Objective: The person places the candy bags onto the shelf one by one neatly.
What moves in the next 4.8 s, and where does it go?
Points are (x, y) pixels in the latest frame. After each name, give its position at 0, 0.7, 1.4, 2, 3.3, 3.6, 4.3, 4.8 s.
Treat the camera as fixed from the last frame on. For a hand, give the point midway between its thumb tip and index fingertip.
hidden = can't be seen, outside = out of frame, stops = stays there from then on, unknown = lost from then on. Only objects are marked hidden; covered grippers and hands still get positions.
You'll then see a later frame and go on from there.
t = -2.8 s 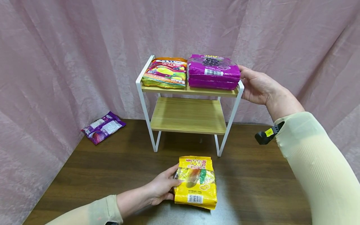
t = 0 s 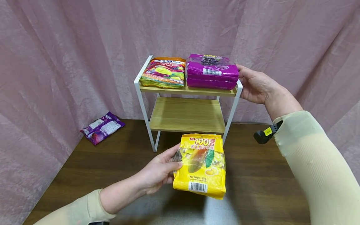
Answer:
yellow mango candy bag: (200, 165) (199, 154) (204, 144) (207, 138) (208, 136) (207, 138) (207, 134) (206, 129)
left hand: (183, 152) (180, 141) (184, 132) (187, 127) (191, 135) (191, 135) (190, 129) (189, 126)

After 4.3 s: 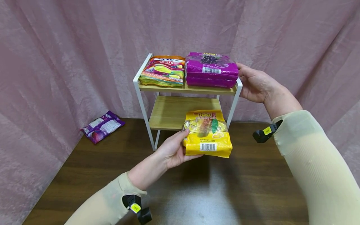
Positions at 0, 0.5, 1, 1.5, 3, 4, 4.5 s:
yellow mango candy bag: (206, 133) (205, 128) (205, 128) (205, 129) (205, 118) (206, 115) (206, 112)
left hand: (190, 128) (189, 125) (193, 130) (195, 135) (197, 128) (200, 126) (200, 122)

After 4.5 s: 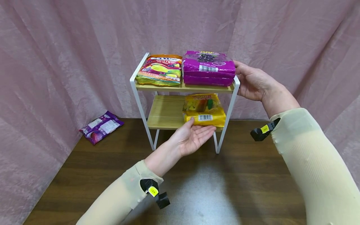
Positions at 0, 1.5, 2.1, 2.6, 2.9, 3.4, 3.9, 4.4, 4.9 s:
left hand: (199, 121) (203, 165) (184, 173) (167, 170) (156, 165) (143, 156) (124, 146) (115, 140) (109, 137)

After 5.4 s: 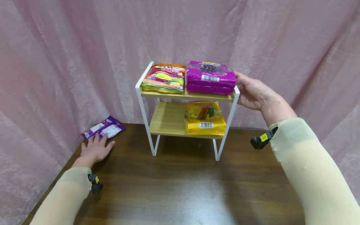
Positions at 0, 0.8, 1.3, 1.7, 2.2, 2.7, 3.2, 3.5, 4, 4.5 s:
purple Fox's berries candy bag: (103, 131) (104, 131) (105, 133) (108, 136) (109, 138) (109, 137) (110, 138) (110, 140) (112, 144) (114, 148)
left hand: (110, 137) (110, 139) (112, 142) (113, 146) (112, 143) (111, 137) (112, 140) (113, 142) (115, 147) (116, 151)

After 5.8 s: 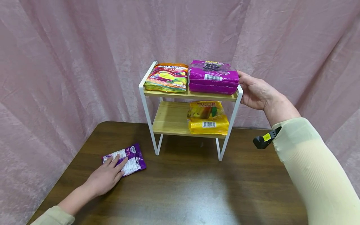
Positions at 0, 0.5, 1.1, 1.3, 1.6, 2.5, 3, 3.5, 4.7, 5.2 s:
purple Fox's berries candy bag: (124, 161) (128, 166) (131, 170) (131, 171) (134, 172) (149, 181) (160, 181) (174, 182) (182, 181) (183, 181)
left hand: (125, 166) (131, 170) (132, 171) (131, 173) (135, 175) (155, 182) (168, 182) (183, 183) (202, 184) (202, 184)

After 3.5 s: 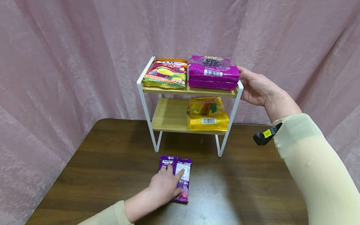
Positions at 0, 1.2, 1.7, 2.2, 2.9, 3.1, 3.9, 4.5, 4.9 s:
purple Fox's berries candy bag: (173, 179) (182, 178) (182, 178) (182, 177) (184, 174) (185, 174) (185, 178) stops
left hand: (182, 180) (202, 181) (201, 181) (195, 182) (191, 170) (186, 164) (177, 167) (175, 170) (169, 167)

